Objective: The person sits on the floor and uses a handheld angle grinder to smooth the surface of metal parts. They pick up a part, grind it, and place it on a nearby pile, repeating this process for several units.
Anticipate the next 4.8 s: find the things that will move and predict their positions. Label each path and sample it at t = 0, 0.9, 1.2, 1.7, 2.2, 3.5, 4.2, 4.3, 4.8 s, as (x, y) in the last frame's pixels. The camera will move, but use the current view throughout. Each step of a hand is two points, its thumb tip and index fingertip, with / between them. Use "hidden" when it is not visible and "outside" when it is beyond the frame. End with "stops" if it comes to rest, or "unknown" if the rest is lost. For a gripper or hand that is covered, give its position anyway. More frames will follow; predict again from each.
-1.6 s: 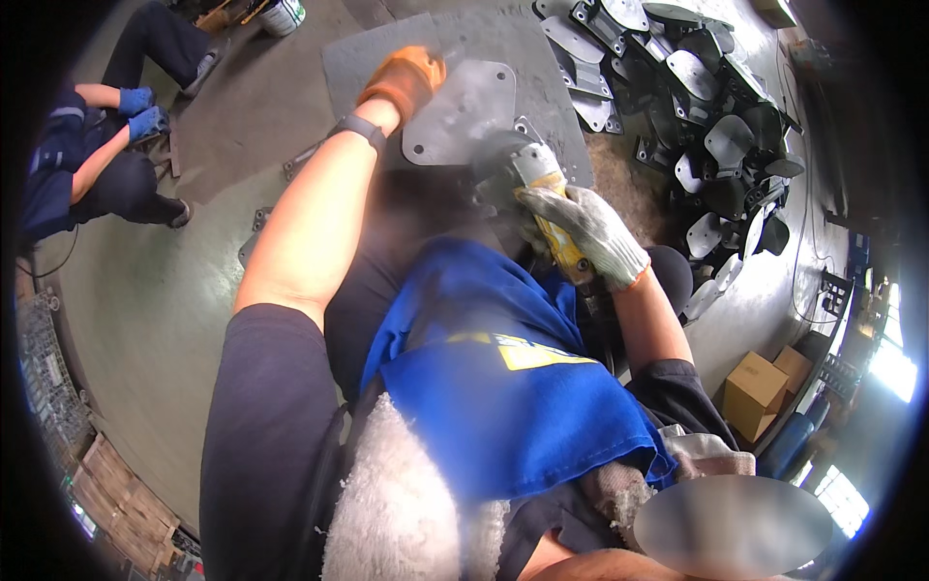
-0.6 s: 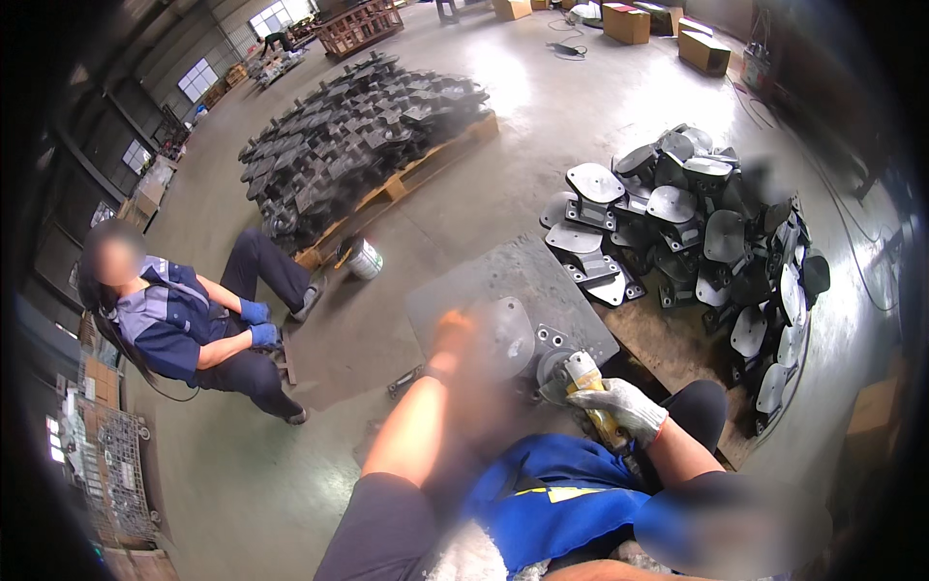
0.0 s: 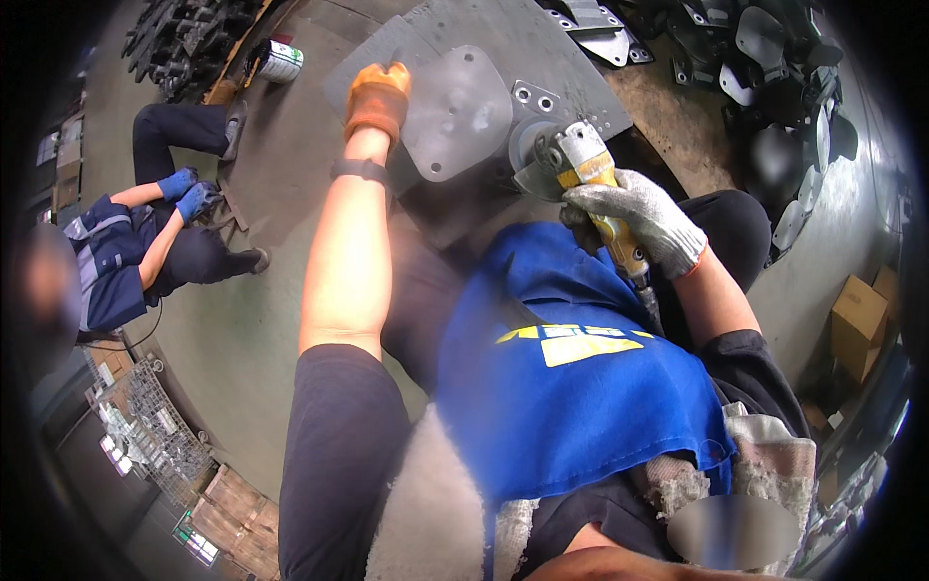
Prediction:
yellow angle grinder: (592, 182) (558, 171) (542, 167) (556, 157) (602, 168) (598, 196) (546, 184) (543, 183) (551, 195)
gray metal bracket with rounded plate: (463, 116) (465, 122) (464, 119) (468, 117) (473, 114) (463, 125) (471, 134) stops
left hand: (395, 66)/(386, 79) (401, 67)/(394, 80) (403, 66)/(394, 76) (406, 64)/(399, 75) (418, 66)/(403, 75) (386, 80)/(382, 102) (399, 91)/(396, 116) (400, 95)/(394, 114) (397, 88)/(396, 115)
right hand: (573, 197)/(571, 200) (543, 203)/(555, 200) (526, 204)/(544, 202) (540, 185)/(553, 188) (581, 183)/(584, 191) (581, 213)/(575, 218) (526, 204)/(536, 218) (522, 204)/(531, 219) (529, 214)/(540, 223)

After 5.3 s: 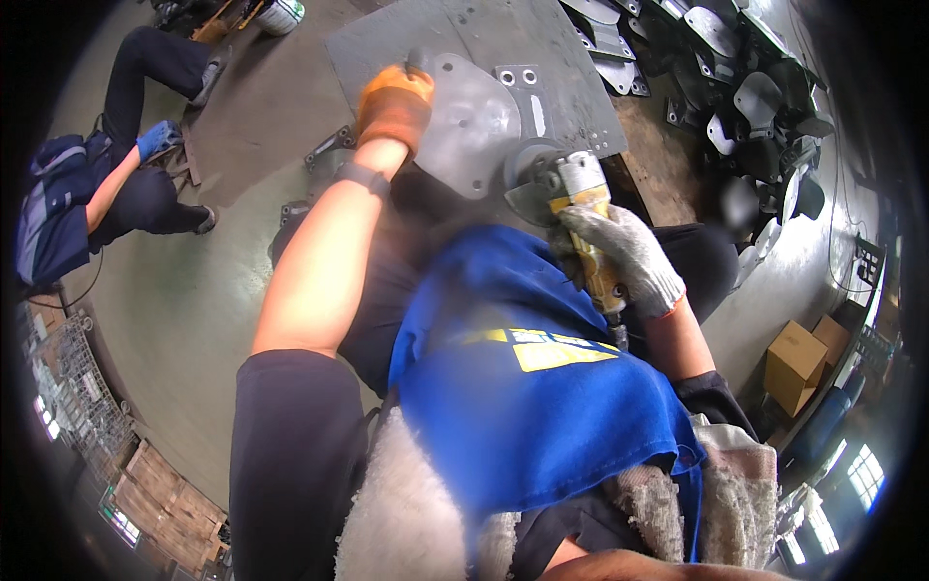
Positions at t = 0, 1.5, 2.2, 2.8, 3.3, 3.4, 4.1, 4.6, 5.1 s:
yellow angle grinder: (585, 206) (618, 201) (642, 198) (591, 197) (562, 179) (560, 177) (557, 168) (555, 188) (608, 194)
gray metal bracket with rounded plate: (472, 126) (478, 116) (472, 113) (457, 125) (456, 119) (460, 120) (463, 122) (465, 122) (448, 122)
left hand: (419, 57)/(401, 79) (429, 62)/(413, 73) (433, 73)/(414, 72) (414, 76)/(400, 79) (422, 65)/(399, 77) (424, 65)/(404, 76) (439, 61)/(412, 75) (428, 66)/(412, 71) (410, 66)/(394, 71)
right hand: (569, 212)/(559, 219) (603, 205)/(593, 205) (629, 210)/(618, 207) (578, 214)/(568, 220) (549, 194)/(544, 203) (548, 191)/(542, 201) (549, 185)/(541, 196) (540, 203)/(543, 216) (593, 208)/(595, 222)

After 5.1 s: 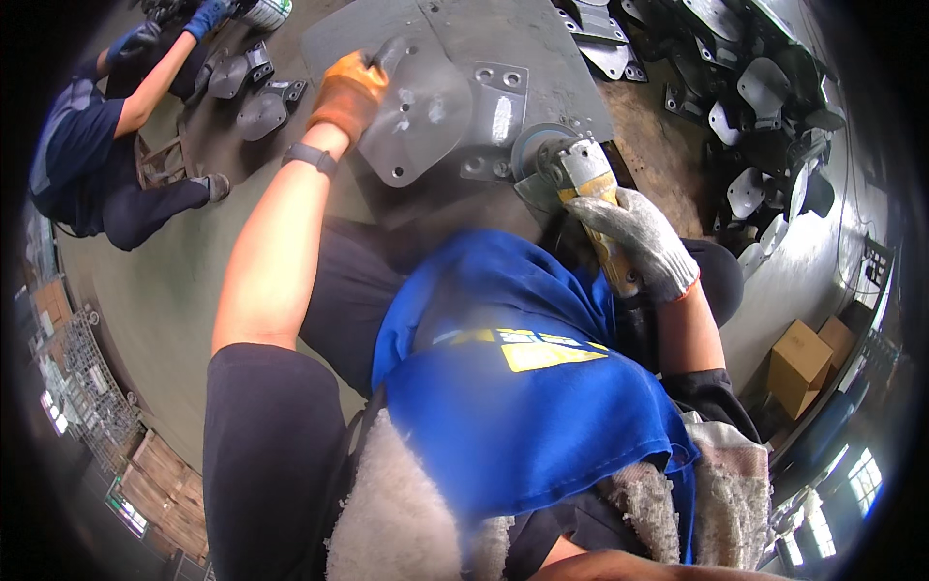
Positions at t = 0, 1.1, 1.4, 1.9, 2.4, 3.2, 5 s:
yellow angle grinder: (591, 189) (586, 169) (583, 159) (589, 146) (582, 152) (579, 206) (620, 122)
gray metal bracket with rounded plate: (428, 113) (424, 118) (423, 117) (421, 116) (421, 118) (419, 117) (448, 114)
left hand: (386, 58)/(373, 64) (387, 54)/(367, 67) (392, 52)/(366, 68) (380, 55)/(364, 67) (390, 53)/(360, 72) (388, 51)/(375, 56) (400, 77)/(394, 69)
right hand: (573, 205)/(578, 219) (567, 197)/(555, 186) (568, 166)/(556, 175) (576, 158)/(565, 164) (573, 149)/(556, 166) (565, 234)/(564, 236) (609, 110)/(588, 109)

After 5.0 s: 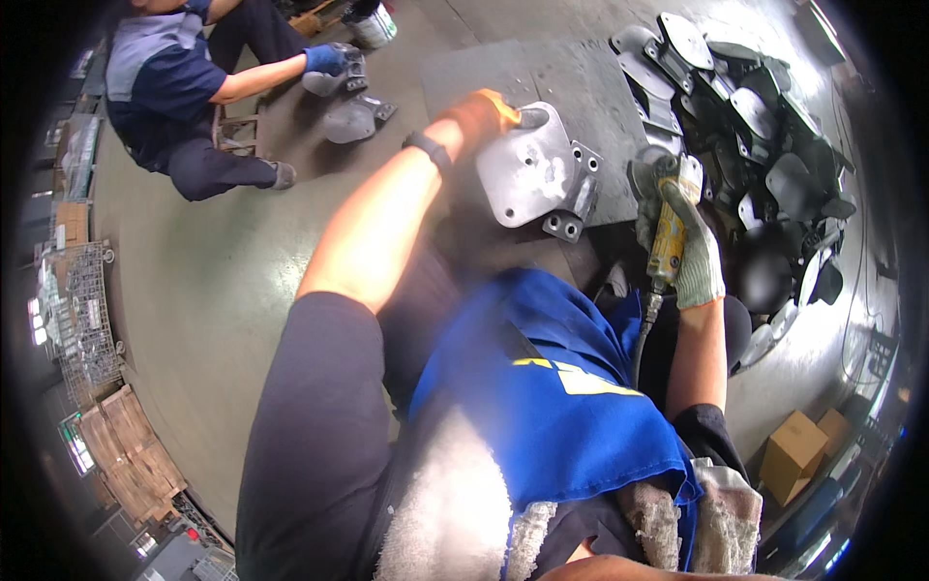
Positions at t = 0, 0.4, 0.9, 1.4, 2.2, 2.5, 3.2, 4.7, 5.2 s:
yellow angle grinder: (676, 203) (647, 205) (601, 187) (616, 200) (602, 175) (690, 208) (787, 269) (805, 294) (763, 248)
gray metal bracket with rounded plate: (533, 170) (375, 114) (329, 184) (388, 199) (388, 199) hidden hidden hidden hidden
gray metal bracket with rounded plate: (662, 131) (662, 131) (662, 131) (662, 131) (662, 131) (662, 131) (662, 131) (697, 173) (450, 115)
left hand: (501, 126)/(497, 118) (345, 105)/(341, 101) (351, 154)/(353, 165) (334, 176)/(337, 176) (524, 38)/(512, 35) (600, 57)/(585, 61) (672, 55)/(655, 49) (727, 206)/(722, 184) (402, 81)/(427, 71)
right hand: (671, 192)/(655, 189) (634, 196)/(622, 199) (608, 197)/(602, 209) (600, 187)/(597, 204) (582, 172)/(580, 187) (675, 210)/(662, 222) (784, 266)/(770, 254) (804, 293)/(791, 276) (756, 244)/(733, 234)

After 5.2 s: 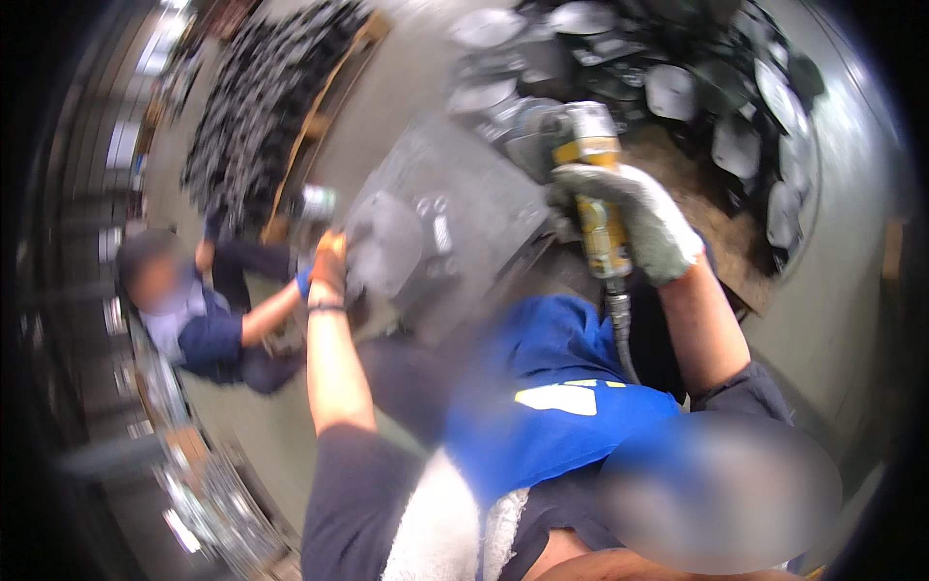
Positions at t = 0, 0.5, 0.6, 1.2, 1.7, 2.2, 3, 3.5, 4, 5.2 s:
yellow angle grinder: (592, 167) (474, 171) (459, 173) (409, 190) (400, 188) (399, 194) (453, 199) (435, 202) (420, 195) (490, 239)
gray metal bracket with rounded plate: (398, 244) (435, 218) (435, 221) (441, 230) (441, 229) (441, 229) (440, 219) (434, 219) (439, 225) (426, 213)
left hand: (337, 259)/(347, 240) (367, 210)/(367, 218) (371, 208)/(370, 215) (339, 202)/(361, 222) (320, 208)/(360, 218) (324, 203)/(360, 216) (364, 203)/(368, 214) stops
right hand: (568, 180)/(555, 189) (455, 180)/(459, 185) (442, 187)/(452, 189) (393, 195)/(420, 205) (382, 195)/(416, 205) (382, 204)/(417, 209) (434, 207)/(458, 217) (414, 206)/(442, 216) (391, 196)/(425, 210) (482, 254)/(494, 257)

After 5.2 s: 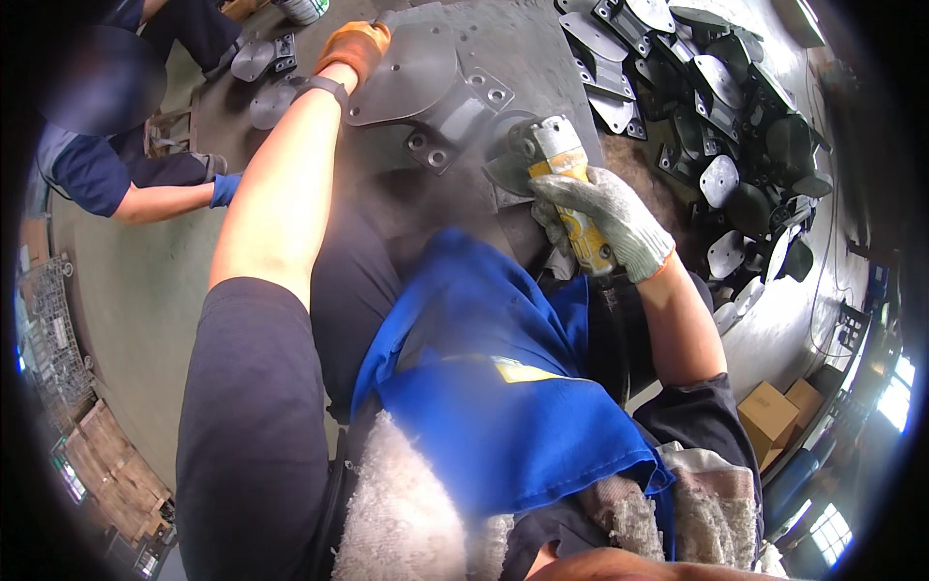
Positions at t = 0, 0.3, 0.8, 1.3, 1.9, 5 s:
yellow angle grinder: (563, 176) (544, 165) (542, 151) (527, 159) (525, 181) (531, 188)
left hand: (383, 24)/(368, 33) (381, 24)/(363, 34) (370, 37)/(367, 35) (352, 42)/(354, 34) (358, 39)/(359, 32) unknown
right hand: (548, 185)/(542, 192) (524, 166)/(520, 178) (518, 149)/(517, 165) (508, 166)/(510, 184) (501, 189)/(508, 205) (507, 200)/(517, 211)

